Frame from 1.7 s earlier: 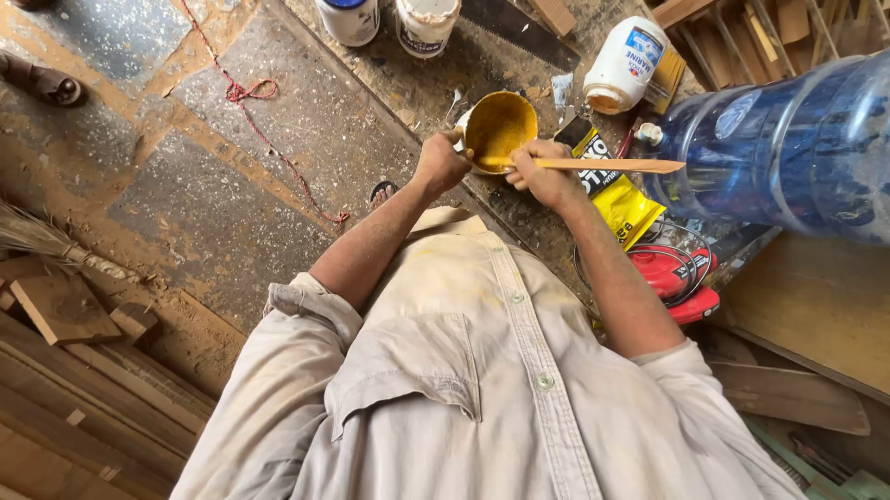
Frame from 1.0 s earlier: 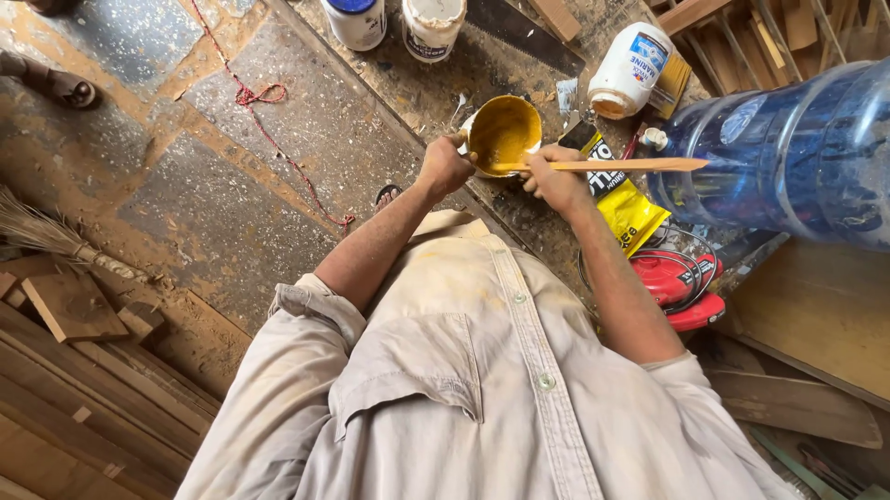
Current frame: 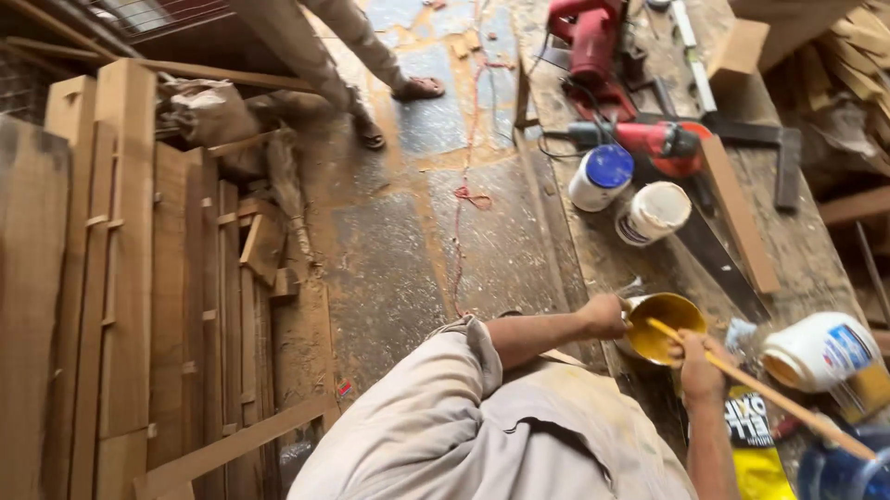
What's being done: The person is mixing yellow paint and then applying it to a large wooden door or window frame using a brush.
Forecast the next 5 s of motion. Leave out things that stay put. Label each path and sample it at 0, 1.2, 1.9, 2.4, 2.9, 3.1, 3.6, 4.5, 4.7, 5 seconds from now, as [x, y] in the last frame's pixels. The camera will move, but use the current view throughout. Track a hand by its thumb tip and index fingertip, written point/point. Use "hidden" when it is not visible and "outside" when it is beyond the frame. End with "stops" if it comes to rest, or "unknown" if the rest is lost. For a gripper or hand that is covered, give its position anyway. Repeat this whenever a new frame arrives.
long wooden stirring stick: [758, 387] [750, 386] [768, 403] [753, 405] [755, 403] [789, 407] [786, 425] [781, 401] [784, 409] [794, 416]
left hand: [630, 327]/[629, 311] [629, 327]/[632, 311] [631, 326]/[636, 309] [638, 331]/[644, 322] [634, 329]/[640, 311] stops
right hand: [692, 331]/[682, 330] [682, 334]/[673, 334] [693, 359]/[685, 359] [692, 350]/[682, 352] [689, 350]/[678, 356] [720, 358]/[709, 359] [726, 364]/[712, 366] [699, 357]/[690, 360] [726, 347]/[714, 344] [710, 364]/[699, 363]

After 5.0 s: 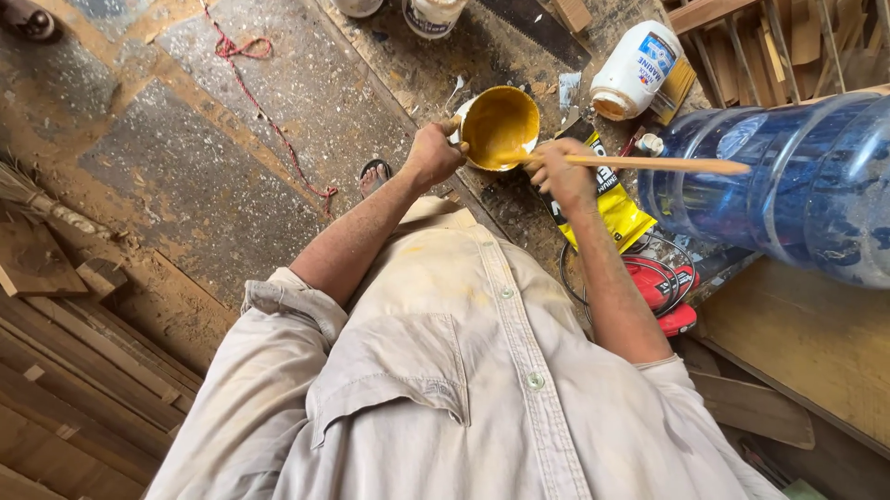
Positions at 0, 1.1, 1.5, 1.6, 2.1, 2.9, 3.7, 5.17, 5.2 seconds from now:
long wooden stirring stick: [626, 162] [608, 155] [619, 152] [612, 141] [607, 153] [615, 160] [622, 147] [639, 152] [632, 148]
right hand: [547, 149]/[538, 152] [544, 120]/[534, 124] [552, 115]/[543, 122] [539, 111]/[527, 121] [541, 122]/[531, 130] [553, 122]/[543, 128] [561, 114]/[548, 132] [566, 118]/[553, 140] [570, 112]/[557, 135]

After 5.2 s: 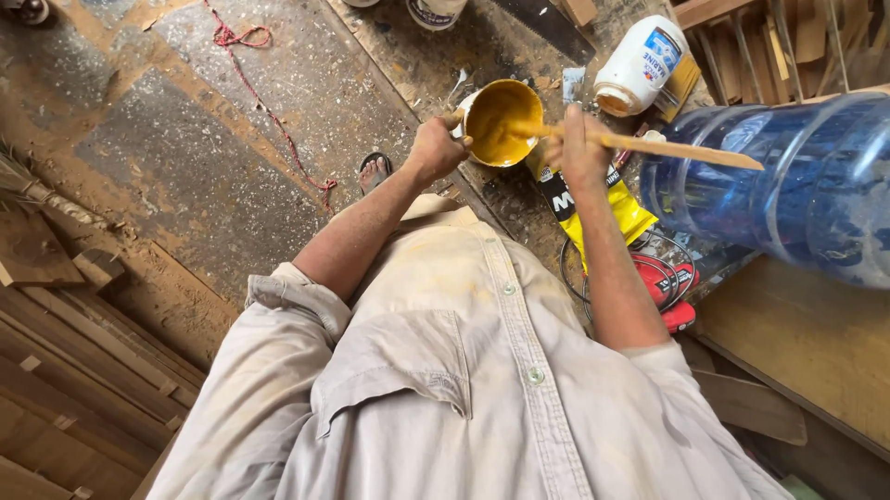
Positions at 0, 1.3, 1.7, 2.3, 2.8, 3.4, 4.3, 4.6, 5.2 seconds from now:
long wooden stirring stick: [636, 144] [606, 132] [598, 120] [598, 118] [621, 132] [611, 143] [596, 111] [618, 149] [625, 142]
right hand: [574, 107]/[560, 130] [530, 106]/[519, 132] [539, 85]/[529, 101] [544, 90]/[545, 112] [554, 115]/[550, 142] [544, 125]/[539, 146] [530, 82]/[521, 102] [546, 127]/[540, 147] [554, 108]/[564, 136]

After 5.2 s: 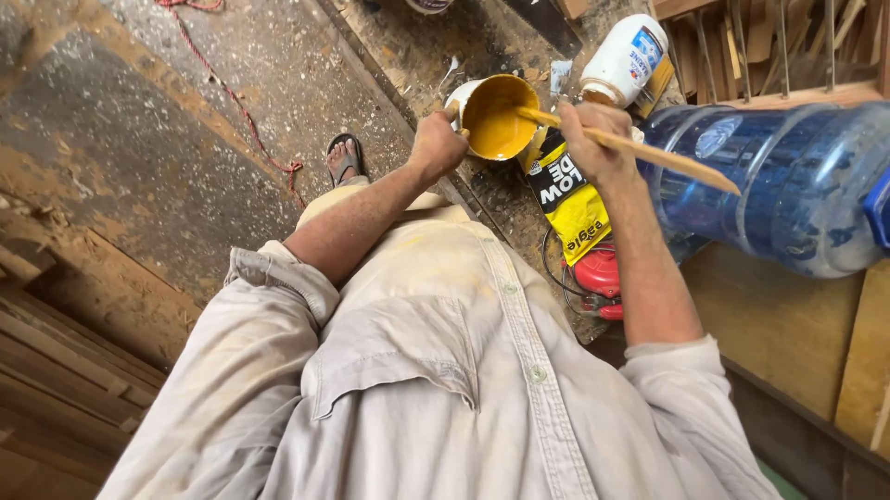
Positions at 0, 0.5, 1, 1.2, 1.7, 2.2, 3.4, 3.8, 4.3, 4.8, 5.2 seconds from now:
long wooden stirring stick: [629, 146] [592, 148] [605, 164] [607, 151] [611, 155] [614, 160] [606, 155] [601, 155] [604, 175] [589, 185] [579, 186]
right hand: [561, 109]/[568, 137] [522, 112]/[514, 136] [544, 126]/[529, 139] [564, 104]/[543, 122] [570, 104]/[551, 118] [571, 106]/[556, 123] [563, 106]/[545, 118] [558, 109]/[540, 119] [562, 120]/[547, 139] [551, 136]/[534, 146] [540, 137]/[525, 147]

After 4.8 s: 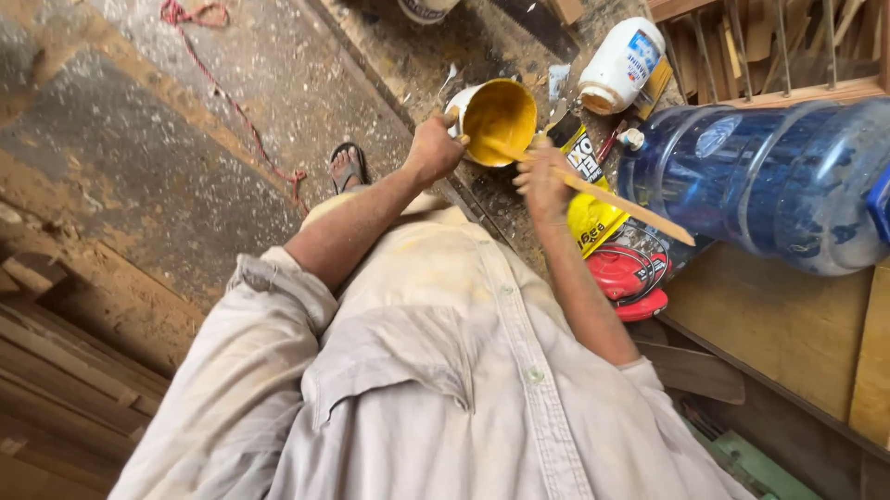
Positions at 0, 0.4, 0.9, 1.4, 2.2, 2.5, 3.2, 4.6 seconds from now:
long wooden stirring stick: [587, 189] [578, 190] [571, 181] [584, 164] [568, 177] [574, 199] [583, 151] [560, 182]
right hand: [548, 141]/[532, 152] [537, 143]/[523, 153] [520, 140]/[509, 144] [526, 117]/[510, 141] [512, 138]/[508, 152] [531, 149]/[520, 162] [530, 116]/[517, 130] [517, 138]/[510, 148]

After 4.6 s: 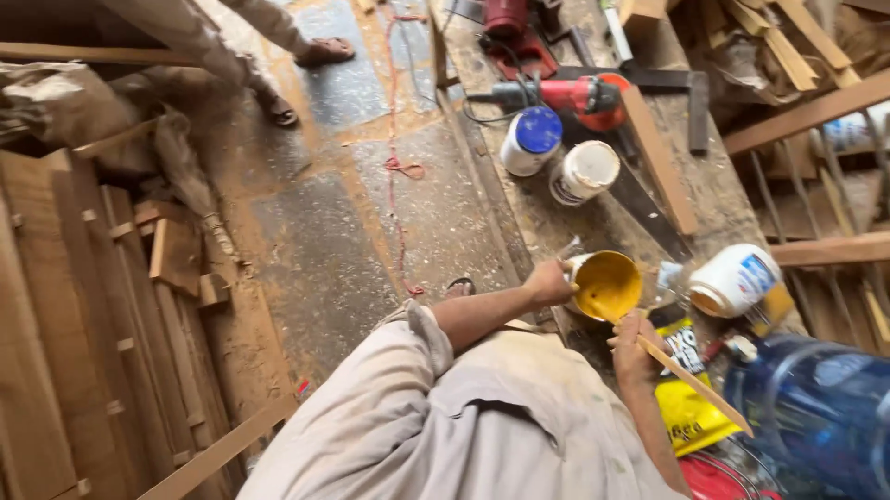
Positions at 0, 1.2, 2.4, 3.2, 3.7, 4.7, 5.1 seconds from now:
long wooden stirring stick: [672, 365] [688, 387] [708, 337] [729, 349] [728, 364] [702, 415] [730, 472]
white cup of yellow paint: [605, 286] [625, 291] [617, 285] [617, 288] [616, 288] [624, 286] [624, 286]
open white jar of beige paste: [585, 172] [585, 172] [585, 172] [585, 172] [585, 172] [585, 172] [614, 172]
left hand: [580, 291]/[578, 277] [588, 297]/[583, 274] [587, 296]/[580, 277] [586, 296]/[580, 273] [585, 297]/[579, 275] [597, 231]/[571, 180] [611, 206]/[589, 147]
right hand: [636, 312]/[627, 320] [651, 323]/[637, 330] [660, 285]/[643, 297] [668, 309]/[654, 325] [668, 316]/[655, 325] [662, 363]/[663, 356] [689, 418]/[689, 408]

